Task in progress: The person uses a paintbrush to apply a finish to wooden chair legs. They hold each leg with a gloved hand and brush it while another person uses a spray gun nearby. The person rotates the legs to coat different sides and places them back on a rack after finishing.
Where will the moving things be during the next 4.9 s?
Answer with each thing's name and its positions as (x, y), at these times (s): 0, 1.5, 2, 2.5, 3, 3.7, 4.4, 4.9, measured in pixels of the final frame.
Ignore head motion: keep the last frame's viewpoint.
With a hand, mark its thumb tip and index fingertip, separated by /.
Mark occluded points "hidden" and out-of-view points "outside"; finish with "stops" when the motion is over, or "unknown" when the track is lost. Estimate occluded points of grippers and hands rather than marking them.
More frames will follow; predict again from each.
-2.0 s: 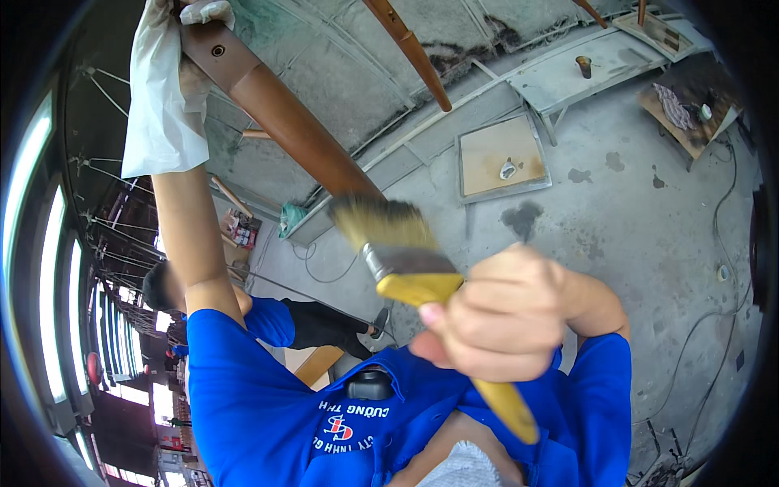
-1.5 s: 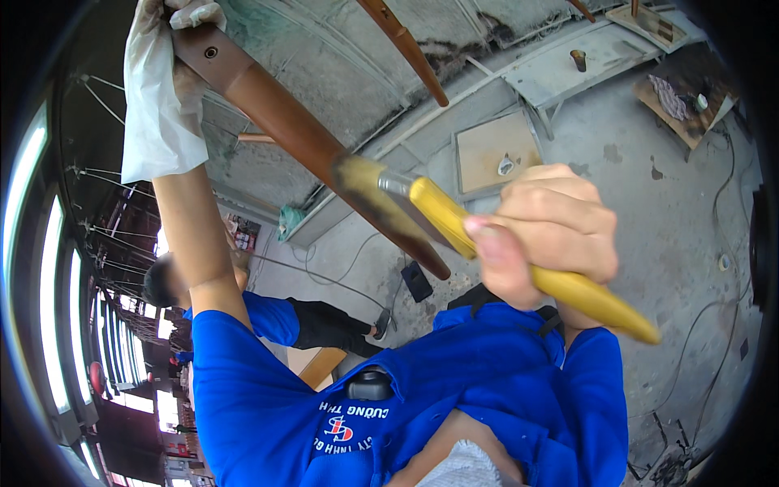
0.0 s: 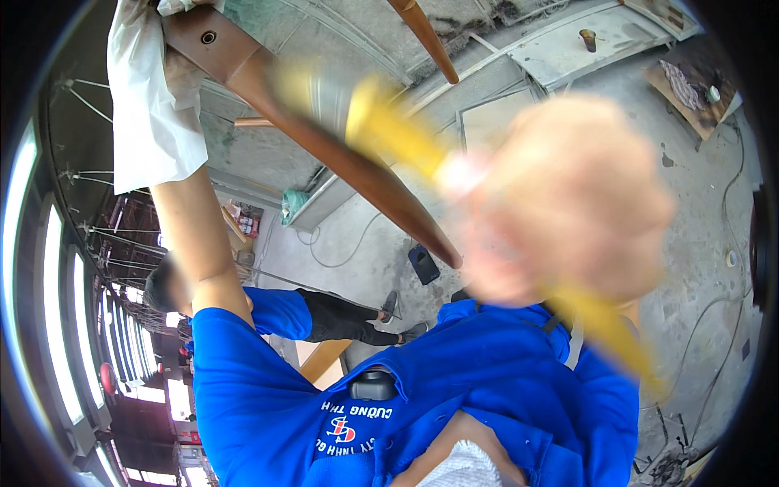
yellow-handled paintbrush: (396, 136) (589, 380) (588, 249) (567, 83) outside outside hidden hidden
tapered wooden chair leg: (319, 140) (303, 146) (303, 142) (314, 52) (337, 60) (627, 62) stops
tapered wooden chair leg: (425, 34) (425, 34) (425, 34) (425, 34) (425, 34) outside outside outside
right hand: (478, 230)/(491, 203) (621, 424)/(624, 400) (661, 213)/(637, 229) (588, 52)/(579, 74) outside outside unknown

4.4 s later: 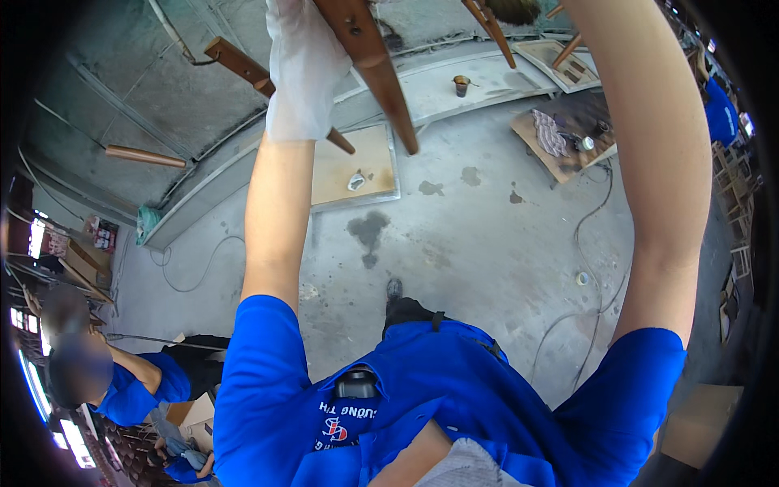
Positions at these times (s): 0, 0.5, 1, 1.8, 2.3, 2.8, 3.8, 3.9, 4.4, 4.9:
yellow-handled paintbrush: hidden hidden (685, 166) (655, 373) (551, 476) (551, 457) (460, 463) (492, 478) (584, 478) (506, 449)
tapered wooden chair leg: (375, 63) (376, 76) (397, 123) (423, 108) (445, 71) (422, 75) (366, 129) (346, 139) (304, 129) (339, 132)

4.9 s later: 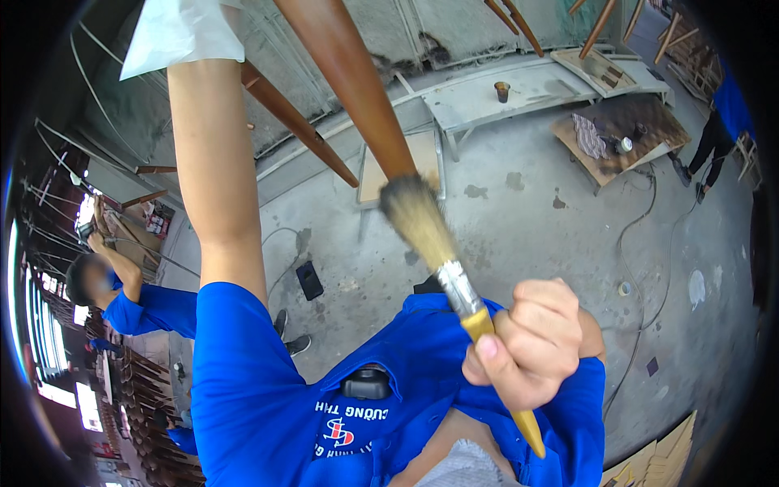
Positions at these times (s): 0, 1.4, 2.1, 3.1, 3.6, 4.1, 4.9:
yellow-handled paintbrush: (477, 323) (368, 15) (430, 143) (429, 165) (458, 182) (465, 144) (510, 182)
tapered wooden chair leg: (357, 79) outside outside (386, 14) outside outside (366, 18)
right hand: (457, 320)/(470, 336) (335, 72)/(330, 42) (432, 153)/(436, 141) (430, 168)/(434, 171) (459, 185)/(462, 184) (453, 153)/(463, 146) (506, 177)/(511, 182)

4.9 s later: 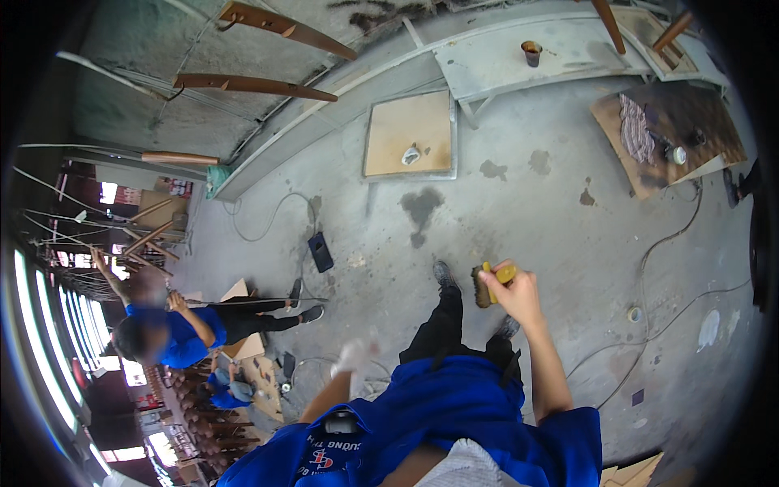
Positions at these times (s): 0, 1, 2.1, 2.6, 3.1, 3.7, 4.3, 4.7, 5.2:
yellow-handled paintbrush: (492, 279) (424, 120) (665, 333) (507, 263) (572, 190) (541, 237) (523, 260) (533, 297) (501, 294)
tapered wooden chair leg: (287, 28) (308, 55) (403, 24) (365, 12) (306, 16) (321, 9) stops
left hand: (369, 347)/(370, 336) (232, 18)/outside unknown
right hand: (487, 274)/(495, 274) (456, 160)/(434, 124) (632, 334)/(634, 316) (511, 257)/(510, 258) (596, 196)/(595, 193) (556, 320)/(559, 324) (521, 259)/(524, 262) (523, 290)/(525, 293) (495, 287)/(500, 291)

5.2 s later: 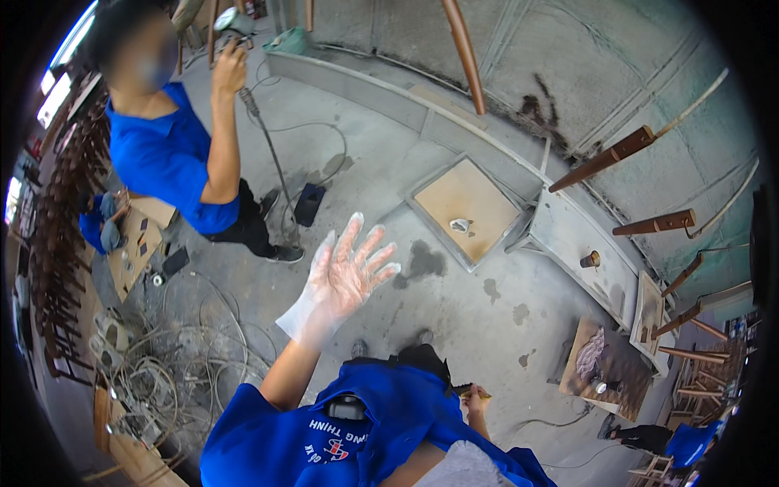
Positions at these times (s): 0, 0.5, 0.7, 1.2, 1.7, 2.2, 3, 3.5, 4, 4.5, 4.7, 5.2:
yellow-handled paintbrush: (472, 391) (480, 333) (491, 311) (528, 280) (604, 172) (526, 7) (575, 254) (502, 163) outside (566, 147) (567, 100) (525, 84)
tapered wooden chair leg: (464, 51) (464, 51) (464, 51) (473, 51) (530, 89) (549, 113) (524, 83) (454, 69) (463, 70) (478, 68) (473, 73) (503, 51)
left hand: (327, 238)/(361, 220) (390, 176)/(394, 174) (398, 89)/(397, 88) outside (498, 4)/(508, 15) (507, 21)/(526, 25) outside/(502, 3) outside outside outside/(486, 7) outside/(493, 11) outside/(513, 23)
right hand: (473, 384)/(471, 387) (480, 321)/(475, 329) (488, 300)/(487, 303) (526, 281)/(527, 276) (620, 207)/(614, 181) (537, 20)/(522, 7) (584, 263)/(577, 258) (517, 170)/(507, 163) outside (564, 151)/(562, 147) (563, 87)/(569, 94) (528, 110)/(533, 104)

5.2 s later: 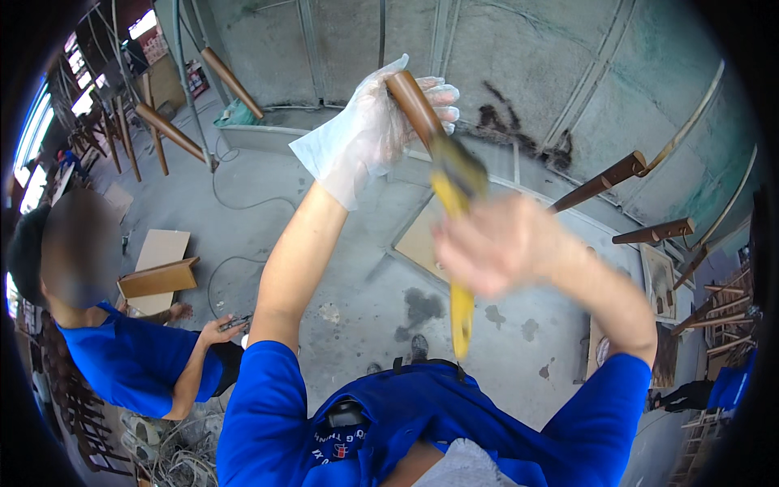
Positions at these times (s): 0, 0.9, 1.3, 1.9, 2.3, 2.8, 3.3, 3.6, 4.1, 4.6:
yellow-handled paintbrush: (455, 205) (506, 98) (421, 361) (463, 306) (502, 246) (599, 306) (581, 301) (575, 292) (537, 287) (615, 330)
tapered wooden chair leg: (428, 131) (381, 190) (387, 201) (426, 193) (445, 221) (494, 247) (458, 204) (443, 186) (537, 252) (657, 382)
left hand: (395, 65)/(433, 87) (409, 70)/(446, 92) (425, 72)/(460, 98) (486, 81)/(511, 112) (501, 93)/(532, 115) (469, 95)/(484, 114) (358, 95)/(389, 101) (378, 124)/(384, 99) (534, 201)/(543, 153) (703, 358)/(715, 352)
right hand: (463, 240)/(467, 234) (498, 107)/(499, 115) (431, 369)/(444, 359) (477, 319)/(485, 311) (506, 270)/(515, 280) (589, 326)/(595, 344) (592, 309)/(585, 305) (618, 286)/(595, 292) (558, 279)/(549, 286) (626, 353)/(617, 337)

